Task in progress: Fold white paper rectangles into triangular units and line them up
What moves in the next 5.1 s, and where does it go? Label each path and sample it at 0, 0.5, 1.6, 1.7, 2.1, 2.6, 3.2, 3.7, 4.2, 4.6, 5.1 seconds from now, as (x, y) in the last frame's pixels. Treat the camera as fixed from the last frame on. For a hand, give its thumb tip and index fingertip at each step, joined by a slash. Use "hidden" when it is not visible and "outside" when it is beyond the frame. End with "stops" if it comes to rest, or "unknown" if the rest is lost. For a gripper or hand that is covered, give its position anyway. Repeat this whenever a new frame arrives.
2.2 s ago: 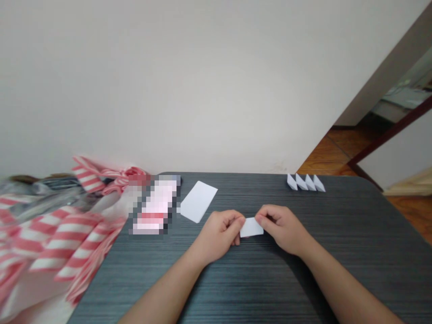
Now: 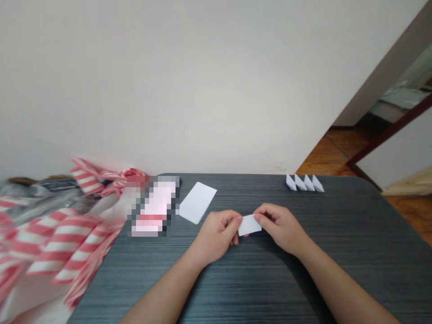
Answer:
left hand: (244, 218)/(245, 235) (244, 218)/(248, 225) (245, 216)/(246, 228) (244, 217)/(246, 227) (248, 223)/(247, 227) (247, 220)/(243, 231) (247, 222)/(243, 233) (241, 214)/(246, 225) (246, 222)/(246, 233) (246, 224)/(248, 236) (248, 224)/(249, 236)
right hand: (256, 216)/(255, 223) (256, 216)/(261, 225) (254, 222)/(251, 226) (255, 220)/(252, 225) (256, 219)/(253, 223) (253, 225)/(253, 225) (251, 225)/(250, 219) (253, 221)/(255, 228) (254, 221)/(257, 230) stops

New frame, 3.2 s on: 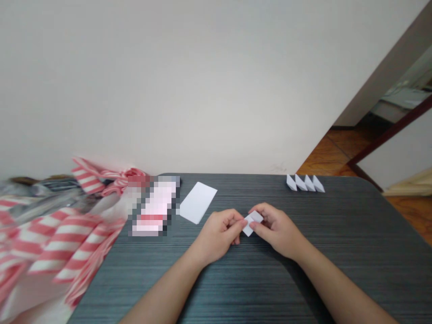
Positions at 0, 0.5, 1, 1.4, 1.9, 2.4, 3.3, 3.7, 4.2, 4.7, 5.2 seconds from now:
left hand: (248, 222)/(244, 233) (241, 214)/(246, 225) (246, 222)/(246, 233) (247, 224)/(249, 236) (249, 224)/(249, 236) (248, 225)/(247, 238) (247, 223)/(248, 237) (246, 221)/(246, 236) (247, 220)/(247, 234) (244, 218)/(244, 234) (249, 224)/(248, 236)
right hand: (251, 225)/(250, 219) (253, 221)/(256, 229) (254, 221)/(257, 230) (253, 223)/(256, 232) (252, 224)/(255, 233) (250, 227)/(253, 235) (251, 226)/(254, 235) (252, 224)/(255, 232) (253, 223)/(259, 233) (253, 222)/(259, 229) (252, 224)/(254, 234)

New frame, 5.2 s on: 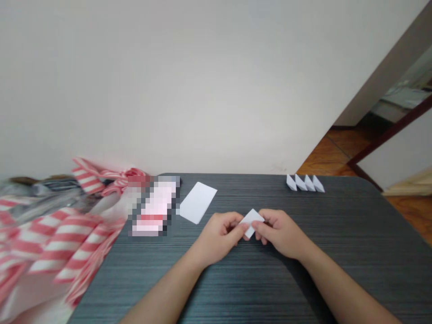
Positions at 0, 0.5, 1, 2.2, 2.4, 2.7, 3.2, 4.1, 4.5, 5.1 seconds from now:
small folded white paper: (251, 222) (250, 222) (251, 219) (256, 213) (248, 218) (247, 219) (247, 230) stops
left hand: (249, 224)/(248, 236) (247, 223)/(247, 238) (245, 220)/(245, 235) (245, 218)/(245, 232) (243, 215)/(250, 229) (244, 218)/(245, 228) (243, 222)/(243, 234) (245, 221)/(243, 228) (248, 224)/(248, 237) (248, 225)/(250, 237)
right hand: (252, 225)/(254, 235) (253, 224)/(257, 234) (254, 221)/(259, 231) (258, 215)/(253, 215) (255, 223)/(245, 220) (253, 229)/(243, 220) (253, 227)/(243, 221) (254, 231)/(247, 228) (253, 228)/(254, 231) (253, 224)/(250, 224)

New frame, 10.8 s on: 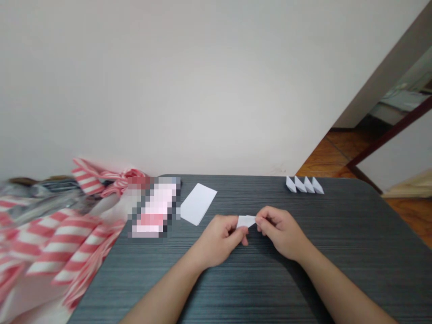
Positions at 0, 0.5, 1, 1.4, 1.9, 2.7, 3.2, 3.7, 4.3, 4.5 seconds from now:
small folded white paper: (246, 221) (246, 230) (251, 230) (252, 234) (252, 233) (249, 229) (251, 232) (252, 235) stops
left hand: (247, 228)/(247, 245) (244, 221)/(252, 237) (251, 231)/(253, 238) (252, 235)/(253, 238) (252, 234)/(254, 234) (251, 232)/(239, 234) (248, 233)/(242, 240) (248, 234)/(244, 241) (251, 230)/(244, 243) (250, 230)/(243, 244)
right hand: (257, 220)/(260, 230) (255, 223)/(257, 234) (255, 221)/(251, 228) (254, 224)/(252, 230) (253, 225)/(250, 229) (253, 225)/(256, 230) (253, 224)/(251, 231) (253, 225)/(251, 231) stops

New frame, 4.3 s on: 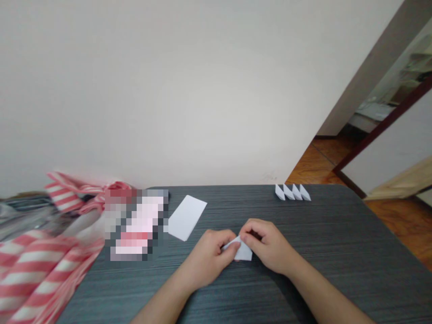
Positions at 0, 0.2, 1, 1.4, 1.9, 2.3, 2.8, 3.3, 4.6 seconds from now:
small folded white paper: (242, 249) (242, 250) (244, 250) (239, 243) (238, 253) (235, 248) (236, 237) (237, 235) (235, 241)
left hand: (240, 243)/(233, 258) (240, 243)/(232, 258) (242, 245)/(235, 260) (238, 237)/(234, 254) (239, 238)/(239, 248) (234, 234)/(232, 245) (233, 232)/(235, 248) (231, 231)/(235, 248) (237, 237)/(236, 251)
right hand: (242, 235)/(242, 243) (243, 235)/(244, 243) (245, 234)/(247, 244) (243, 236)/(245, 243) (241, 240)/(245, 250) (241, 239)/(245, 251) (244, 231)/(249, 244) (246, 230)/(250, 241) (243, 237)/(243, 244)

